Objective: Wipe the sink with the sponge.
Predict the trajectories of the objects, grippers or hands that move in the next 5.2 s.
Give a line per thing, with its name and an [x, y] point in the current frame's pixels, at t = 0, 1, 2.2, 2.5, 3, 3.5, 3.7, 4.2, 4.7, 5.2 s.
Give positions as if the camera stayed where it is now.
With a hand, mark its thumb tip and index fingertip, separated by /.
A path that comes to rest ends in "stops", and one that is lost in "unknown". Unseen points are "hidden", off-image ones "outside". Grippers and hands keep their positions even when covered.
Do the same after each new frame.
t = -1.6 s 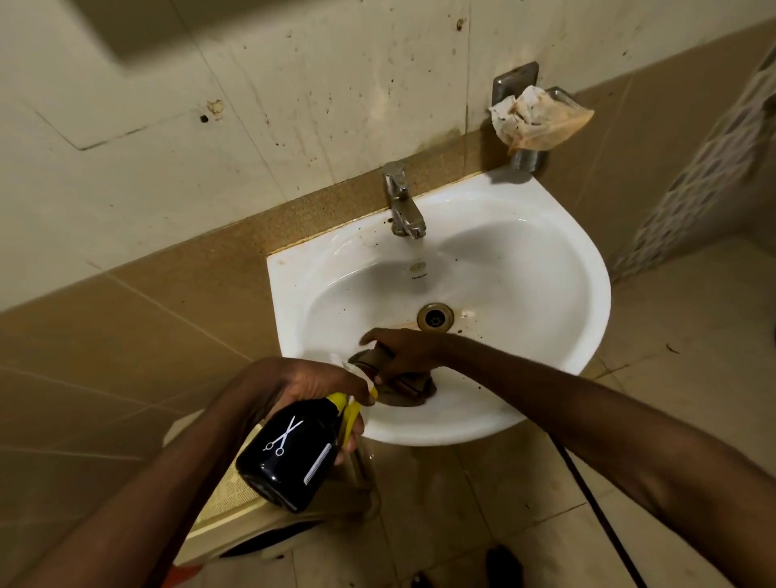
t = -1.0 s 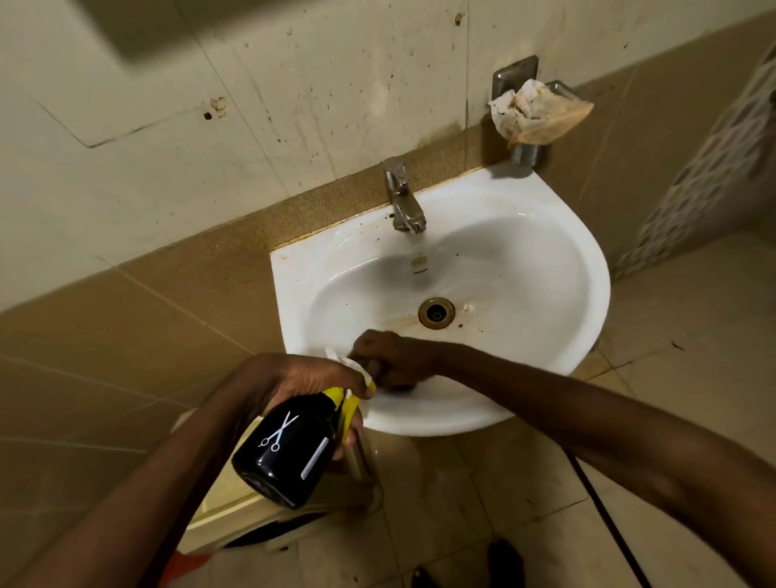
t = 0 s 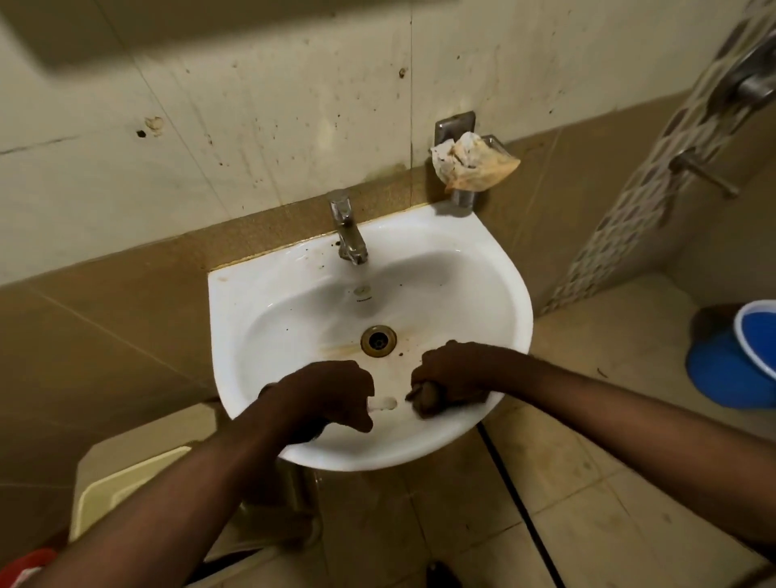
black spray bottle: [303, 424] [343, 358] [281, 347] [271, 354] [244, 339] [221, 339] [237, 346] [262, 345] [264, 345] [265, 355]
brown wiping cloth (sponge): [429, 396] [458, 280] [403, 361] [433, 390] [364, 400] [354, 329] [350, 303] [377, 312] [391, 354] [361, 332]
left hand: [366, 420]/[358, 405] [421, 329]/[400, 340] [360, 373]/[344, 369] [355, 384]/[333, 378] [313, 340]/[306, 330] [302, 317]/[290, 307] [314, 310]/[300, 313] [329, 341]/[323, 329] stops
right hand: [425, 399]/[417, 387] [442, 292]/[447, 290] [407, 374]/[403, 349] [448, 384]/[415, 378] [374, 393]/[352, 377] [301, 346]/[303, 330] [335, 324]/[334, 322] [381, 318]/[388, 303] [388, 358]/[383, 342] [351, 340]/[360, 321]

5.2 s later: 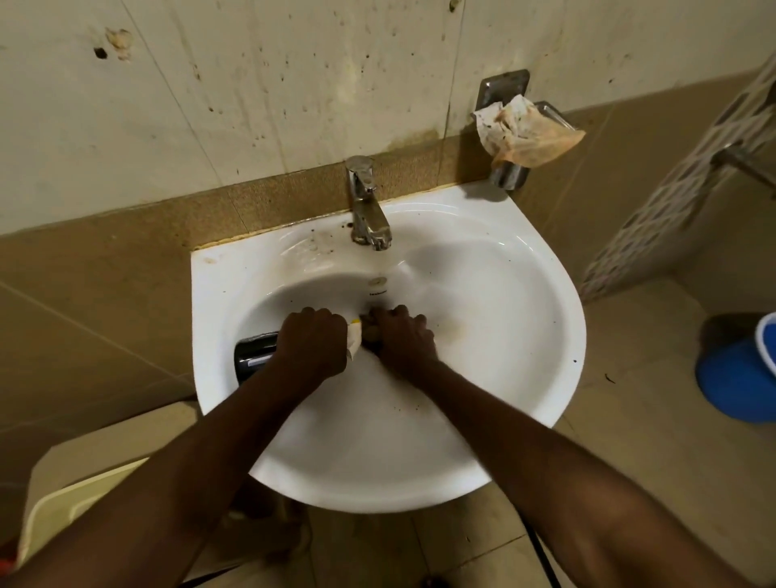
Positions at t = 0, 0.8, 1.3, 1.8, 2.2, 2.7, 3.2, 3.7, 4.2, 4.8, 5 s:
black spray bottle: [261, 355] [263, 364] [298, 397] [275, 344] [309, 366] [336, 385] [339, 399] [329, 391] [362, 390] [361, 393] [339, 391]
brown wiping cloth (sponge): [373, 331] [385, 358] [396, 340] [301, 267] [312, 255] [336, 258] [361, 262] [318, 274] [374, 269] [365, 322] [345, 315]
left hand: [340, 341]/[329, 326] [347, 337]/[330, 330] [341, 333]/[322, 324] [297, 269]/[296, 286] [330, 311]/[328, 317] [357, 330]/[355, 337] [360, 338]/[356, 344] [319, 345]/[317, 338] [361, 335]/[357, 339] [362, 335]/[349, 340] [329, 338]/[321, 340]
right hand: [363, 340]/[372, 318] [385, 358]/[371, 339] [413, 346]/[399, 323] [312, 259]/[306, 240] [309, 263]/[306, 243] [331, 248]/[328, 231] [365, 265]/[359, 273] [311, 300]/[299, 303] [383, 286]/[379, 292] [364, 330]/[365, 318] [342, 326]/[344, 310]

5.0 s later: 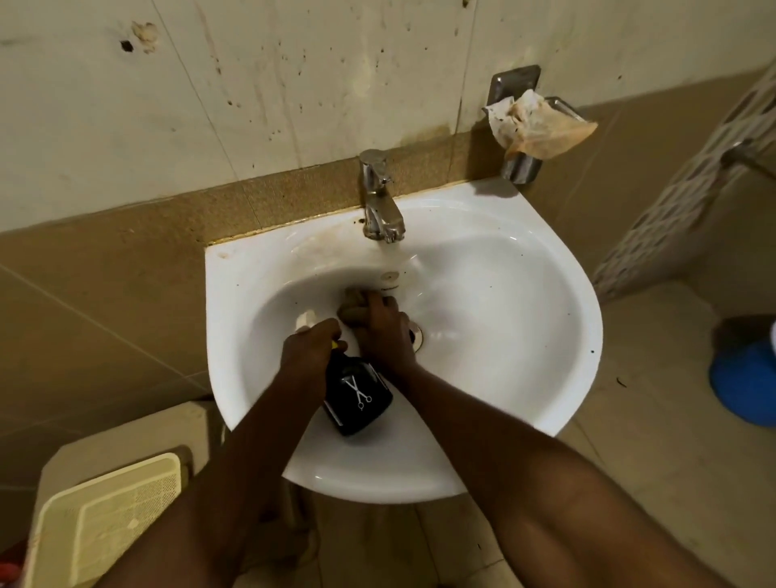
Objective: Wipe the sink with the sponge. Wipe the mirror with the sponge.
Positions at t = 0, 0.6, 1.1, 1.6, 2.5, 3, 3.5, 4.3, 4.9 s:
black spray bottle: [352, 384] [382, 403] [376, 410] [410, 368] hidden hidden hidden hidden hidden
brown wiping cloth (sponge): [356, 310] [407, 336] [403, 361] [481, 258] hidden hidden hidden hidden hidden
left hand: [342, 331]/[334, 332] [381, 353]/[380, 361] [390, 352]/[393, 369] [450, 283]/[442, 294] unknown
right hand: [354, 321]/[355, 305] [406, 331]/[391, 324] [392, 360]/[389, 355] [477, 273]/[476, 264] unknown

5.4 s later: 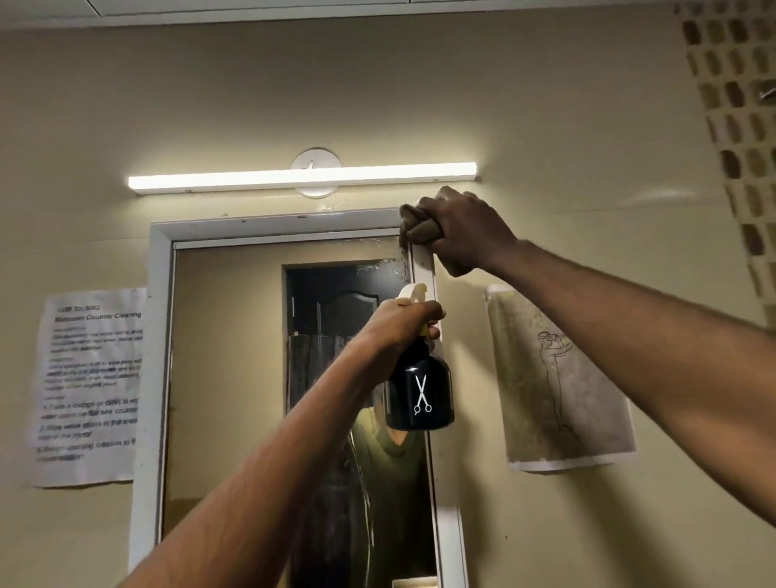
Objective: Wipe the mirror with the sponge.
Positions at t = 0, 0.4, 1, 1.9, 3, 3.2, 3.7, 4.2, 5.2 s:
black spray bottle: [418, 381] [428, 393] [436, 403] [443, 463] [432, 521] [431, 520] [442, 561] outside outside
brown wiping cloth (sponge): [422, 227] [422, 230] [430, 273] [426, 282] [428, 313] [431, 313] [431, 349] [437, 385] [439, 410]
left hand: [444, 311]/[441, 318] [451, 320]/[449, 327] [456, 326]/[452, 332] [457, 380]/[457, 389] [441, 426]/[443, 435] [447, 425]/[448, 430] [460, 456]/[462, 458] [454, 496]/[456, 500] [458, 574]/outside
right hand: [423, 238]/[420, 215] [416, 239]/[415, 215] [427, 290]/[423, 258] [430, 294]/[423, 267] [429, 328]/[424, 295] [432, 328]/[428, 295] [434, 364]/[428, 331] [442, 405]/[436, 371] [444, 431]/[435, 393]

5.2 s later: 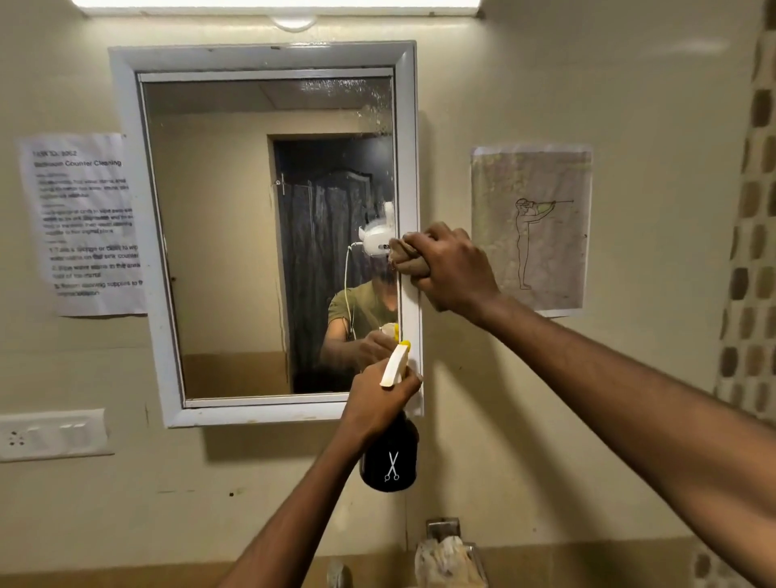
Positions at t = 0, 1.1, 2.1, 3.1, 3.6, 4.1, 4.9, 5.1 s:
black spray bottle: [390, 446] [368, 526] [331, 523] [259, 539] [234, 525] [210, 533] [143, 550] [125, 547]
brown wiping cloth (sponge): [410, 258] [421, 414] [399, 429] [332, 442] [288, 442] [300, 440] [254, 441] [197, 437]
left hand: [412, 375]/[409, 386] [396, 455]/[395, 468] [353, 455]/[351, 466] [290, 469]/[289, 480] [261, 455]/[263, 467] [254, 462]/[255, 471] [181, 470]/[185, 479] [169, 470]/[171, 478]
right hand: [413, 276]/[408, 243] [425, 398]/[412, 397] [413, 413]/[396, 403] [345, 421]/[335, 415] [301, 415]/[294, 412] [310, 419]/[299, 412] [256, 427]/[259, 413] [212, 423]/[215, 417]

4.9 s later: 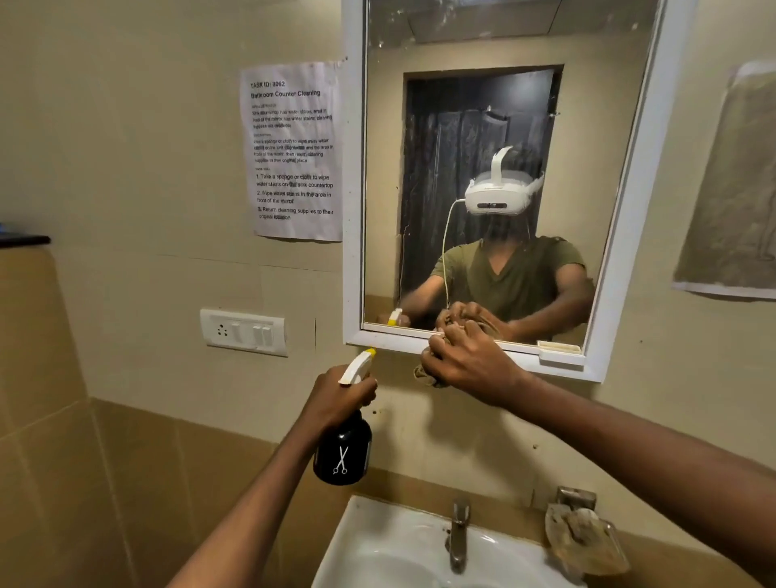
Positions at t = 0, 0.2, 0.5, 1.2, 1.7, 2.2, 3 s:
black spray bottle: [343, 439] [330, 433] [324, 423] [269, 357] [274, 330] [290, 276] [277, 204]
brown wiping cloth (sponge): [429, 371] [380, 357] [389, 368] [336, 322] [342, 314] [346, 254] [337, 179]
left hand: [372, 382]/[371, 390] [362, 380]/[360, 387] [352, 374]/[352, 383] [301, 312]/[306, 321] [307, 279]/[314, 286] [317, 228]/[317, 232] [306, 153]/[298, 154]
right hand: [432, 359]/[434, 347] [394, 347]/[393, 343] [399, 349]/[395, 344] [356, 308]/[351, 305] [347, 312]/[346, 299] [342, 262]/[348, 242] [343, 196]/[344, 167]

